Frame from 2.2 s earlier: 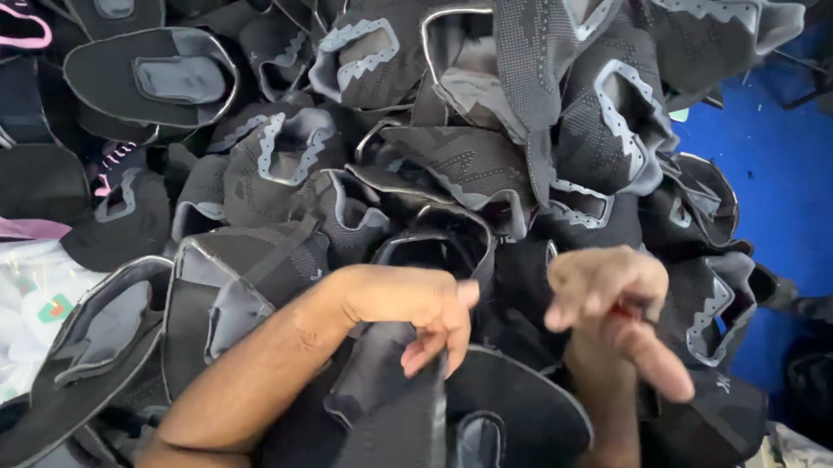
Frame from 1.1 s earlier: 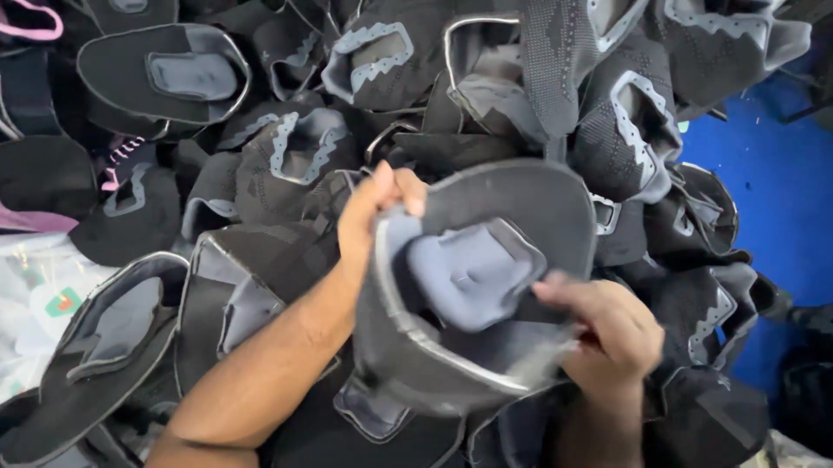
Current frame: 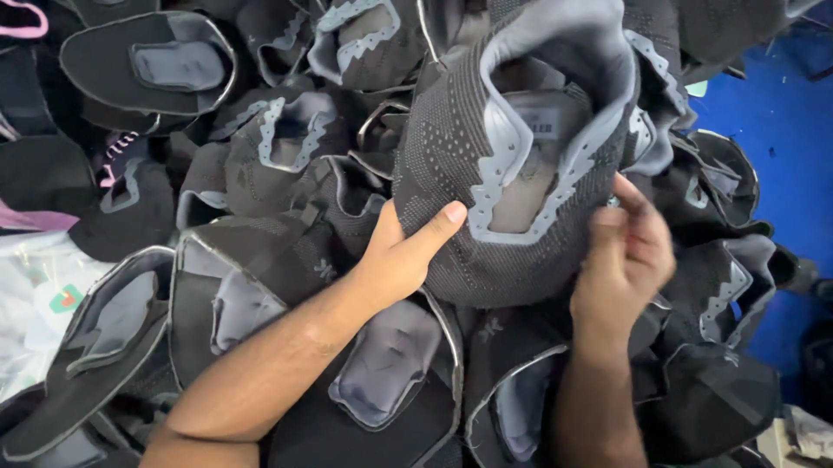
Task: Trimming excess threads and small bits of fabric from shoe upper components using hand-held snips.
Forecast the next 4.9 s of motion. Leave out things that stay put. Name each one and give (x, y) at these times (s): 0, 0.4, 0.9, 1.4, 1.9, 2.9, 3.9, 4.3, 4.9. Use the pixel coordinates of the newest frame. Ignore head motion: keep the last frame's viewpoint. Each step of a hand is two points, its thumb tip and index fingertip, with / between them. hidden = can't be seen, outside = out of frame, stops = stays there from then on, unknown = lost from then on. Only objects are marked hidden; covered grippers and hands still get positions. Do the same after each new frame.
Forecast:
black knit shoe upper with grey lining: (514, 149) (452, 131) (497, 133) (496, 130) (499, 148) (493, 150) (524, 129) (592, 173) (430, 147)
red-handled thread snips: (614, 203) (550, 244) (553, 240) (530, 245) (577, 241) (628, 232) hidden hidden (656, 279)
left hand: (455, 208)/(472, 186) (428, 205)/(436, 181) (466, 232)/(477, 200) (458, 221)/(469, 199) (444, 212)/(468, 188) (452, 215)/(472, 183) (501, 376)/(535, 261) (426, 227)/(440, 148) (413, 181)/(411, 146)
right hand: (610, 207)/(615, 187) (536, 247)/(548, 251) (534, 242)/(554, 251) (512, 250)/(531, 248) (586, 263)/(554, 268) (587, 226)/(595, 215) (567, 274)/(569, 246) (626, 246)/(598, 211) (702, 309)/(647, 265)

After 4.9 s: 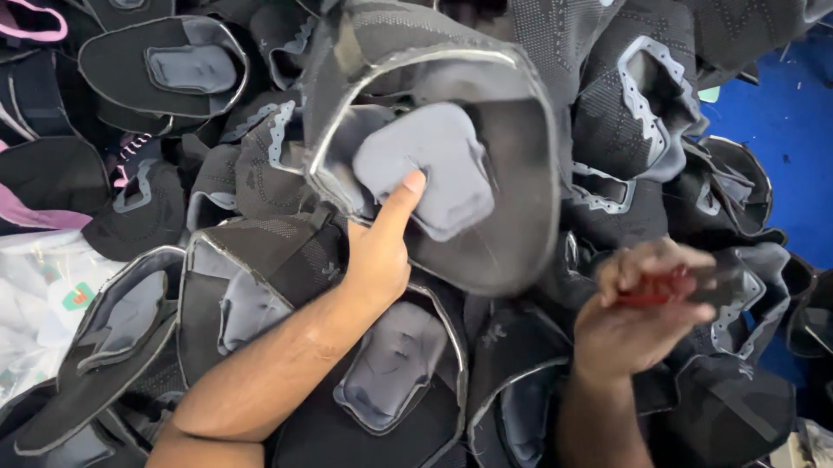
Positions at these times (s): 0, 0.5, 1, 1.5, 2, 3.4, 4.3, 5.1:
black knit shoe upper with grey lining: (436, 149) (457, 142) (458, 144) (476, 149) (474, 143) (484, 169) (530, 185) (544, 222)
red-handled thread snips: (666, 286) (537, 237) (544, 240) (539, 247) (534, 243) (573, 250) (550, 283) hidden
left hand: (419, 184)/(418, 149) (415, 187)/(421, 157) (432, 193)/(428, 159) (442, 202)/(443, 162) (449, 209)/(445, 181) (447, 209)/(447, 164) (468, 263)/(488, 243) (485, 281)/(489, 239)
right hand: (714, 318)/(658, 271) (516, 242)/(535, 237) (523, 241)/(545, 239) (514, 251)/(535, 248) (510, 251)/(535, 241) (558, 260)/(561, 249) (517, 277)/(533, 269) (528, 293)/(584, 259)

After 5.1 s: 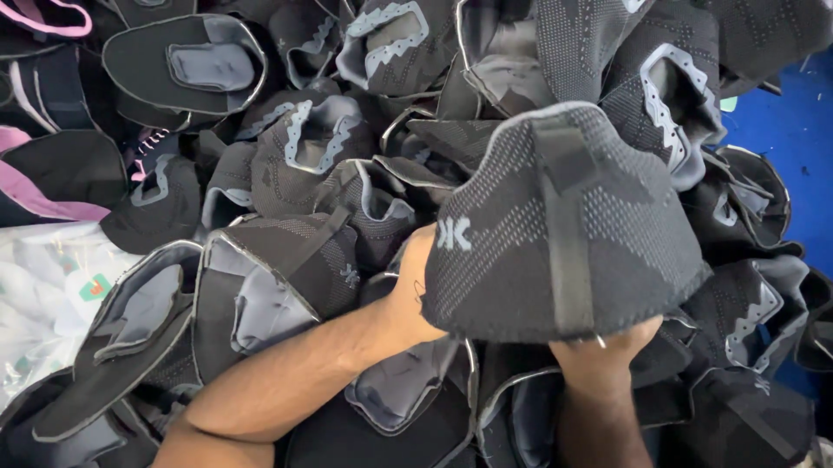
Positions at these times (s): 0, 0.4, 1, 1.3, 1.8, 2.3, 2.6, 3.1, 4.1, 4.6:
black knit shoe upper with grey lining: (562, 227) (582, 220) (570, 202) (549, 185) (567, 200) (599, 264) (573, 231) (525, 188) (394, 138) (474, 181)
red-handled thread snips: hidden hidden (599, 299) (562, 280) (577, 306) (600, 290) (612, 280) (633, 265) (590, 252) (579, 253)
left hand: (502, 286)/(507, 244) (507, 290)/(519, 270) (496, 282)/(509, 261) (485, 250)/(500, 236) (483, 274)/(502, 257) (529, 332)/(545, 281) (514, 291)/(527, 247) (431, 207)/(488, 191) (476, 220)/(452, 182) (480, 243)/(476, 219)
right hand: (542, 299)/(601, 267) (557, 292)/(593, 254) (584, 295)/(587, 289) (532, 279)/(555, 279) (546, 285)/(553, 274) (566, 310)/(593, 275) (646, 323)/(630, 275) (597, 247)/(610, 271) (594, 261)/(593, 270) (559, 290)/(570, 273)

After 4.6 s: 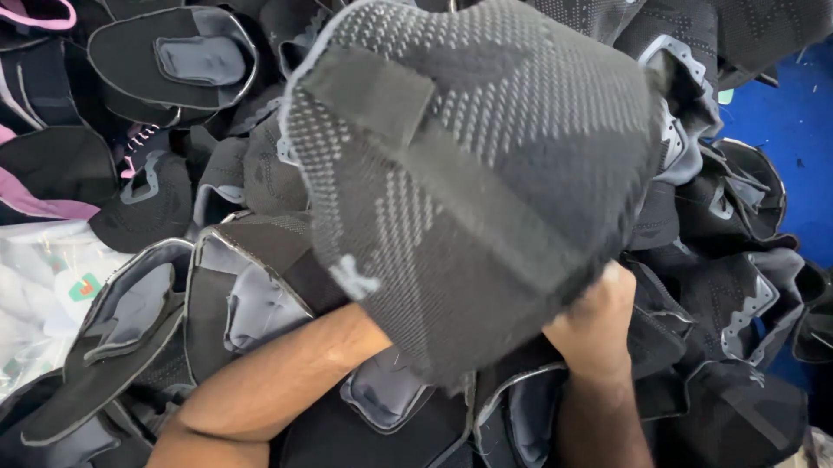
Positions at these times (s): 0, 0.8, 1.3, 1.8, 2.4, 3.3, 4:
black knit shoe upper with grey lining: (469, 175) (379, 146) (416, 136) (403, 131) (447, 142) (378, 138) (399, 144)
red-handled thread snips: (576, 248) (558, 250) (551, 260) (558, 259) (610, 257) (568, 240) (573, 251)
left hand: (475, 238)/(472, 214) (466, 220)/(451, 182) (480, 232)/(473, 198) (470, 217)/(453, 185) (487, 259)/(460, 154) (480, 218)/(444, 144) (494, 242)/(465, 160)
right hand: (555, 285)/(566, 268) (538, 253)/(558, 261) (529, 261)/(562, 273) (544, 256)/(564, 267) (570, 247)/(568, 222) (538, 241)/(583, 224) (547, 252)/(573, 261)

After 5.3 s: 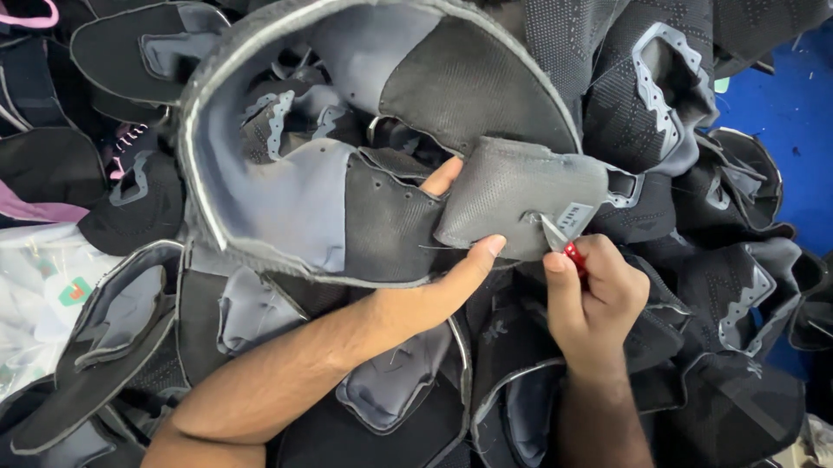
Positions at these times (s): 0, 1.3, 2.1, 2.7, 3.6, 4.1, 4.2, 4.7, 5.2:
black knit shoe upper with grey lining: (384, 146) (382, 151) (394, 153) (414, 147) (420, 150) (452, 152) (483, 175) (548, 152) (591, 136)
red-handled thread snips: (568, 250) (557, 249) (558, 244) (572, 255) (588, 252) (708, 241) (667, 210) (693, 226) hidden
left hand: (494, 245)/(458, 164) (494, 238)/(458, 157) (498, 242)/(463, 162) (502, 265)/(485, 180) (502, 251)/(478, 175) (508, 270)/(501, 187) (510, 291)/(520, 207) (514, 270)/(499, 183) (463, 245)/(490, 178)
right hand: (549, 248)/(565, 263) (534, 251)/(558, 266) (536, 248)/(559, 265) (549, 259)/(561, 282) (643, 268)/(614, 269) (690, 236)/(658, 252) (665, 229)/(653, 225) (656, 225)/(656, 227) (644, 228)/(666, 197)

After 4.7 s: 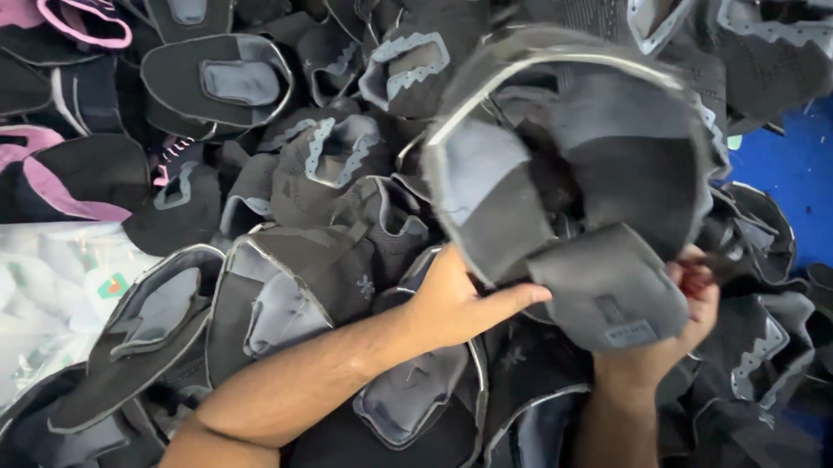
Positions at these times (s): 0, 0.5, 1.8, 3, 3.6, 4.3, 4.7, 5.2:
black knit shoe upper with grey lining: (570, 189) (611, 176) (558, 198) (575, 233) (589, 238) (563, 248) (457, 182) (481, 212)
red-handled thread snips: (703, 266) hidden (667, 319) (686, 299) (703, 274) (688, 294) (679, 306) (634, 314)
left hand: (535, 293)/(527, 212) (489, 266)/(517, 207) (459, 201)/(445, 151) (454, 206)/(457, 202) (488, 219)/(492, 231) (514, 297)/(509, 293) (462, 224)/(458, 221) (507, 301)/(521, 307)
right hand: (667, 263)/(668, 265) (657, 264)/(678, 237) (635, 313)/(637, 270) (634, 279)/(668, 263) (656, 264)/(677, 240) (590, 291)/(578, 277) (718, 348)/(664, 282) (599, 294)/(645, 284)

